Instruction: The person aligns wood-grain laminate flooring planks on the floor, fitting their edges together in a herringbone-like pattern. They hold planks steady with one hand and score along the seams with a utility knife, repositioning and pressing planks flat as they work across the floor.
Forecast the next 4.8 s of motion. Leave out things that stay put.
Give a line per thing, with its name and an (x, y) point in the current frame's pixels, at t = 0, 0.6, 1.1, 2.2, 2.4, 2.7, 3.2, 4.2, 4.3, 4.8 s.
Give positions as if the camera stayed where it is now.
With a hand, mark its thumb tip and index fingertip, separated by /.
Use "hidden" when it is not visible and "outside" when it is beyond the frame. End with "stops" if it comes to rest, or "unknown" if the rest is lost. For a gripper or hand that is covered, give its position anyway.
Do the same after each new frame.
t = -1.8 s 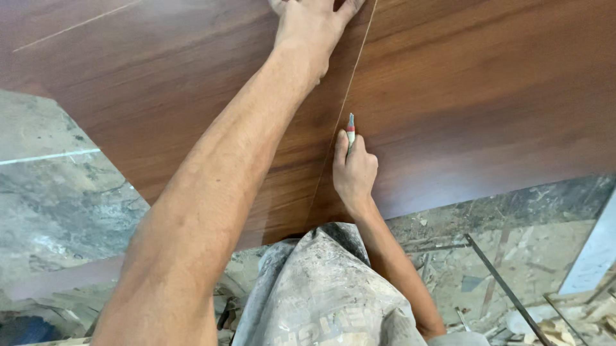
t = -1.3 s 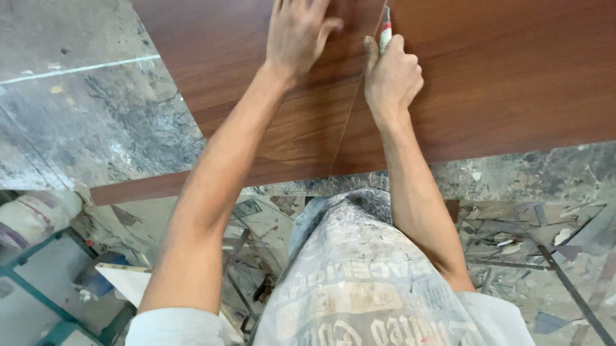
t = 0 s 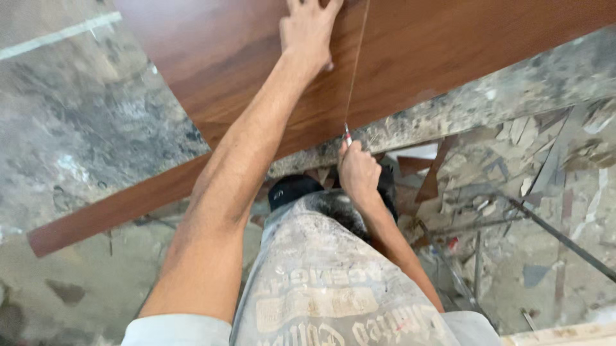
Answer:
red and white utility knife: (347, 140) (343, 59) outside (411, 40) (385, 57) (386, 56) (373, 46) outside outside outside
large notched wood-grain laminate sheet: (433, 34) (433, 34) outside outside outside outside outside outside outside outside
polygonal wood-grain laminate piece: (241, 48) (241, 48) outside outside stops
left hand: (327, 64)/outside (308, 81)/(272, 46) (245, 139)/(217, 147) (216, 77)/(171, 82) (202, 67)/(171, 81) (180, 62)/(184, 69) (165, 38)/(150, 16) (247, 125)/(229, 110) (256, 127)/(238, 110) (283, 146)/(258, 127)
right hand: (341, 145)/(352, 156) (334, 45)/(334, 48) outside (393, 40)/(393, 37) (364, 55)/(378, 38) (362, 56)/(382, 40) (349, 56)/(376, 36) outside outside outside

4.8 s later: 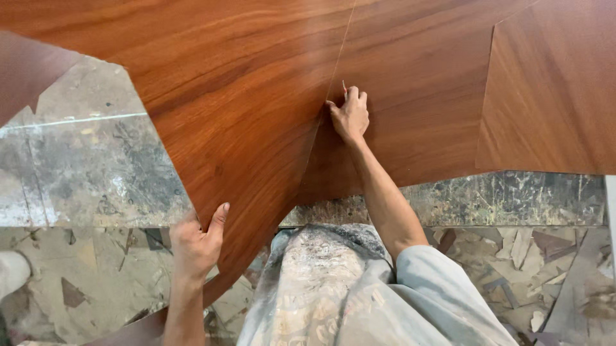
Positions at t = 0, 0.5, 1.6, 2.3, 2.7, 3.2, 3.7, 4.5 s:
red and white utility knife: (346, 93) (344, 94) outside outside outside outside outside outside
large notched wood-grain laminate sheet: (366, 67) (362, 71) (356, 73) (355, 79) (352, 79) (358, 82) (363, 90) (360, 88)
left hand: (224, 208)/(215, 194) (233, 219)/(220, 226) (231, 257)/(208, 246) (239, 248)/(217, 235) (225, 230)/(201, 218) (182, 190)/(159, 176) (197, 152)/(171, 143) (269, 224)/(273, 231)
right hand: (328, 103)/(348, 93) (328, 106)/(347, 95) outside outside outside outside outside outside

